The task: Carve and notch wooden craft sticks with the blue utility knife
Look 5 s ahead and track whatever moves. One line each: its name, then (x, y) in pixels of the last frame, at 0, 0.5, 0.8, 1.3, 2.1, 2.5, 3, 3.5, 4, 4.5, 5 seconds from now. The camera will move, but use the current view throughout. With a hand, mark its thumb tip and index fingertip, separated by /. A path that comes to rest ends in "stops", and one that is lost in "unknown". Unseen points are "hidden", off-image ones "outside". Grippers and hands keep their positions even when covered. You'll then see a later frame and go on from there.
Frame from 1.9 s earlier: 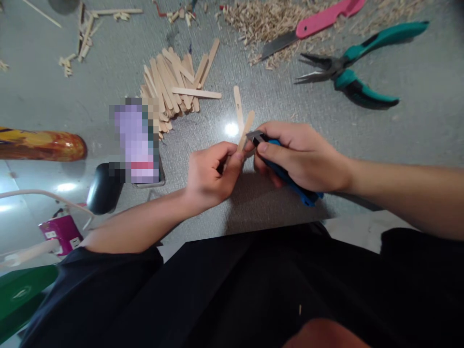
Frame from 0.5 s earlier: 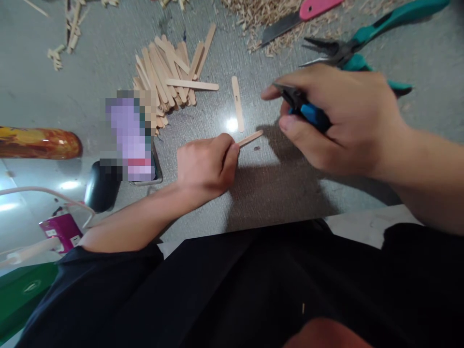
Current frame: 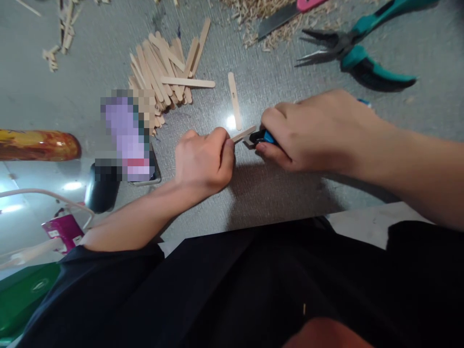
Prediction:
blue utility knife: (273, 136) (265, 138) (264, 140) (264, 139) (261, 140) (257, 142) (292, 129) (262, 139) (291, 127) (296, 129) (260, 137)
right hand: (254, 148)/(269, 139) (251, 148)/(282, 132) (248, 149)/(283, 138) (251, 148)/(280, 141) (250, 144)/(259, 131) (248, 144)/(258, 128) (243, 144)/(253, 129) (248, 145)/(259, 125) (249, 147)/(259, 130) (244, 147)/(254, 130) (247, 144)/(258, 124)

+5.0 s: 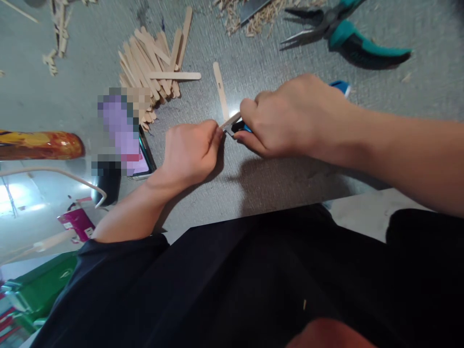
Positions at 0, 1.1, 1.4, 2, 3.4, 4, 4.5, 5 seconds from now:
blue utility knife: (249, 128) (248, 129) (285, 115) (285, 120) (262, 123) (251, 126) (250, 128) (282, 116)
right hand: (236, 135)/(248, 114) (234, 138)/(253, 119) (231, 138)/(248, 122) (229, 137)/(244, 123) (239, 135)/(261, 125) (234, 133)/(254, 123) (234, 135)/(254, 119) (231, 139)/(250, 120)

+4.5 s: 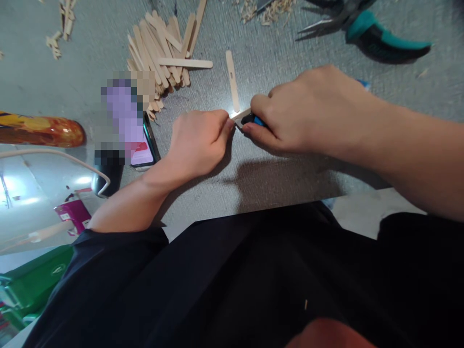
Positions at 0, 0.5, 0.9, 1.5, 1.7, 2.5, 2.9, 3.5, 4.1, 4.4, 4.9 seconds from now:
blue utility knife: (259, 121) (293, 110) (296, 110) (294, 113) (292, 116) (279, 110) (270, 112) (267, 119) (272, 121) (270, 123) (270, 124)
wooden craft stick: (238, 118) (236, 119) (234, 116) (231, 115) (229, 114) (243, 125) (244, 134) (246, 137) (251, 139) (248, 143) (247, 142)
left hand: (235, 119)/(216, 139) (234, 128)/(222, 139) (233, 127)/(220, 140) (232, 126)/(219, 138) (230, 124)/(217, 136) (240, 135)/(234, 153) (242, 139)/(237, 154) (233, 138)/(239, 160) (239, 141)/(243, 156) (242, 142)/(242, 158) (250, 136)/(239, 159)
right hand: (244, 126)/(262, 112) (239, 132)/(258, 113) (238, 130)/(257, 115) (237, 129)/(253, 115) (236, 126)/(247, 115) (239, 128)/(262, 105) (243, 126)/(272, 115) (244, 127)/(263, 119) (243, 135)/(272, 126) (243, 140)/(271, 127) (240, 137)/(275, 127)

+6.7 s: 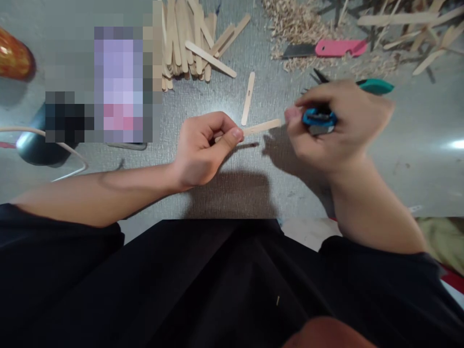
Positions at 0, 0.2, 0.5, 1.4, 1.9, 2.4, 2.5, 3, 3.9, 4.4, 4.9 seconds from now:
blue utility knife: (319, 120) (307, 141) (315, 145) (299, 134) (296, 130) (314, 118) (291, 135) (270, 142) (266, 144) stops
wooden craft stick: (249, 130) (250, 134) (260, 138) (250, 123) (247, 122) (253, 135) (250, 140) (245, 145) stops
left hand: (253, 128)/(234, 147) (255, 131)/(237, 148) (260, 133)/(242, 146) (268, 142)/(242, 148) (251, 114)/(239, 115) (243, 134)/(230, 147) (240, 137)/(228, 149) (236, 136)/(228, 146) (238, 139)/(226, 148) (238, 142)/(228, 148) (241, 143)/(229, 150)
right hand: (291, 115)/(289, 110) (280, 140)/(271, 133) (273, 151)/(275, 143) (263, 141)/(267, 140) (265, 138)/(273, 143) (286, 131)/(305, 112) (273, 143)/(282, 123) (258, 145)/(269, 139) (257, 147)/(268, 145) (259, 149)/(267, 147) (252, 147)/(268, 147)

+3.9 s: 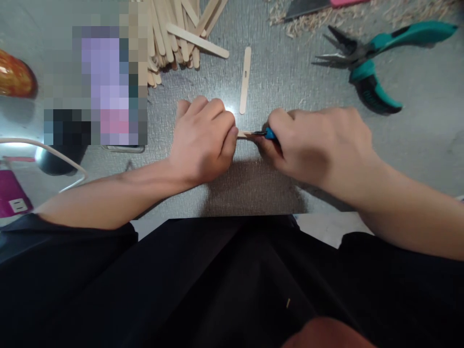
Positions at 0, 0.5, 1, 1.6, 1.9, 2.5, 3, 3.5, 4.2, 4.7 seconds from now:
blue utility knife: (270, 132) (269, 135) (270, 132) (265, 132) (274, 128) (310, 68) (307, 140) (305, 146) (301, 139) hidden
wooden craft stick: (245, 136) (246, 137) (246, 135) (245, 136) (246, 131) (248, 108) (251, 109) (251, 112) (249, 98) outside
left hand: (237, 130)/(226, 141) (238, 133)/(228, 141) (241, 134)/(230, 143) (240, 134)/(226, 142) (242, 126)/(229, 137) (232, 105)/(225, 128) (239, 115)/(228, 121) (240, 107)/(223, 119) (228, 99)/(222, 106) (227, 107)/(226, 127)
right hand: (260, 137)/(274, 132) (262, 139)/(273, 135) (254, 138)/(274, 135) (259, 139)/(277, 140) (256, 133)/(281, 130) (262, 103)/(280, 104) (281, 124)/(280, 127) (274, 130)/(273, 133) (277, 128)/(273, 126) outside

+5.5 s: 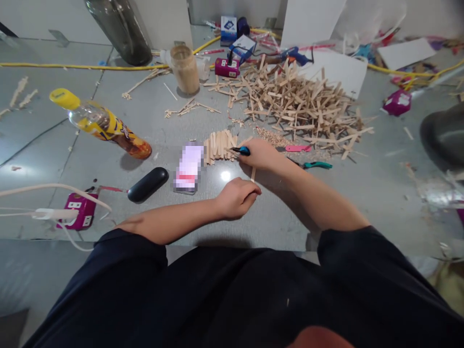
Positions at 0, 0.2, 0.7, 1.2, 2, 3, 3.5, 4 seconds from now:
blue utility knife: (244, 151) (264, 146) (283, 179) (287, 192) (289, 190) (278, 198) (326, 188) (292, 210)
wooden craft stick: (239, 157) (249, 147) (262, 190) (260, 199) (258, 204) (256, 206) (255, 203) (255, 202)
left hand: (256, 196)/(259, 197) (253, 186)/(254, 184) (250, 179)/(249, 180) (251, 188)/(252, 191) (248, 195)/(249, 198) (250, 253)/(267, 211) (253, 254)/(263, 211) (248, 254)/(265, 210)
right hand: (242, 159)/(249, 157) (252, 157)/(266, 157) (266, 188)/(278, 187) (269, 177)/(271, 182) (273, 175)/(273, 184) (265, 191)/(266, 195) (291, 195)/(290, 175) (270, 210)/(271, 191)

